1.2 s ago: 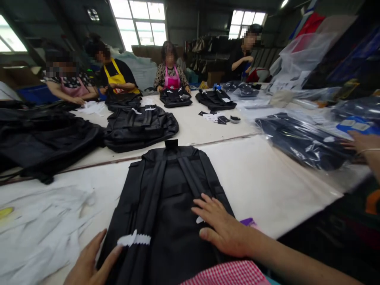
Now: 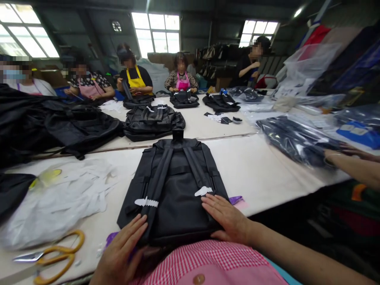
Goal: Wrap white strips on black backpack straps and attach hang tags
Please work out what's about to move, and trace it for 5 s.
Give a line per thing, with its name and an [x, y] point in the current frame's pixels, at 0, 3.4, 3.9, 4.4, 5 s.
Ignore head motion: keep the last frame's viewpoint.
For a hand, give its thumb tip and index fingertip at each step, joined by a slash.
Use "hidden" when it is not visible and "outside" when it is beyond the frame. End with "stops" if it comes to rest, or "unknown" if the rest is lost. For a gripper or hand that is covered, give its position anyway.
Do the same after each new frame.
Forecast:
black backpack: [175, 186] [175, 186] [175, 186] [179, 177] [177, 172]
right hand: [214, 235]/[202, 205] [211, 207]/[198, 201] [210, 207]/[203, 196] [216, 211]/[205, 200] [210, 230]/[209, 189]

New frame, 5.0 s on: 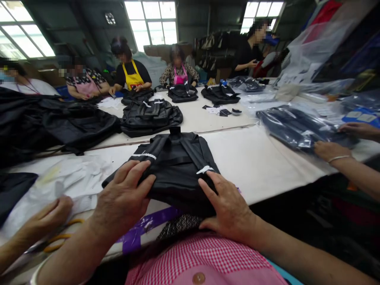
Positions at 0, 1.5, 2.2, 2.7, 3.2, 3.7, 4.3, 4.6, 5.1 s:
black backpack: [169, 166] [157, 125] [189, 157] [186, 159] [186, 160] [182, 159] [181, 162] stops
left hand: [145, 191]/[155, 179] [117, 72]/[126, 77] [220, 195]/[217, 198] [146, 177]/[144, 174] unknown
right hand: [203, 222]/[201, 183] [178, 154]/[173, 145] unknown

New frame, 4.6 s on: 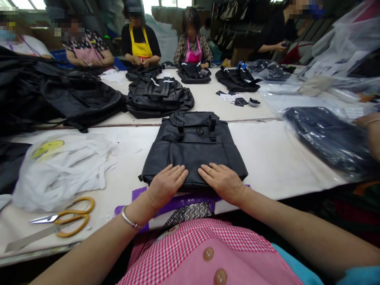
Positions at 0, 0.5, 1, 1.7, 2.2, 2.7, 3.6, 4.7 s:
black backpack: [194, 150] [194, 150] [194, 150] [194, 150] [194, 150] [194, 150] [188, 154] [189, 138]
left hand: [179, 181]/[189, 175] [156, 184]/[170, 174] [186, 185]/[191, 168] [189, 197]/[196, 179] [201, 135]/[199, 132] [193, 142]/[194, 141] [192, 139]/[194, 140] unknown
right hand: [210, 179]/[199, 173] [230, 184]/[210, 179] [225, 194]/[211, 183] [206, 194]/[192, 175] unknown

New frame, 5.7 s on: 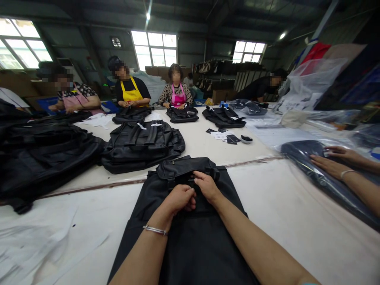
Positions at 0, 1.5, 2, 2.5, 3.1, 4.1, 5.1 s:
black backpack: [185, 226] [175, 241] [175, 237] [180, 239] [177, 239] [176, 230] [181, 232]
left hand: [196, 192]/[196, 197] [214, 217]/[209, 231] [219, 232]/[207, 239] [199, 193]/[204, 182] [203, 196]/[205, 200] outside [190, 179]/[192, 182]
right hand: [195, 180]/[189, 172] [185, 171]/[184, 174] [186, 172]/[184, 173] [206, 176]/[193, 191] [203, 187]/[200, 191] [186, 176]/[183, 176] [188, 193]/[187, 196]

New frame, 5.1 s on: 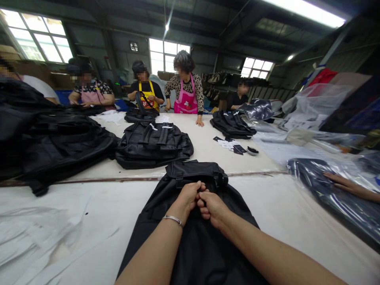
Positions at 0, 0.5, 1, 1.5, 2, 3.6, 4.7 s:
left hand: [201, 181]/[204, 184] [201, 181]/[202, 183] [199, 179]/[200, 181] [203, 182]/[202, 185] [198, 185]/[201, 186] [194, 189]/[196, 189] [193, 189]/[194, 188]
right hand: [199, 194]/[198, 197] [201, 197]/[200, 202] [198, 200]/[199, 206] [226, 214]/[230, 223] [201, 181]/[195, 179] [193, 170]/[193, 173] [194, 171]/[195, 173]

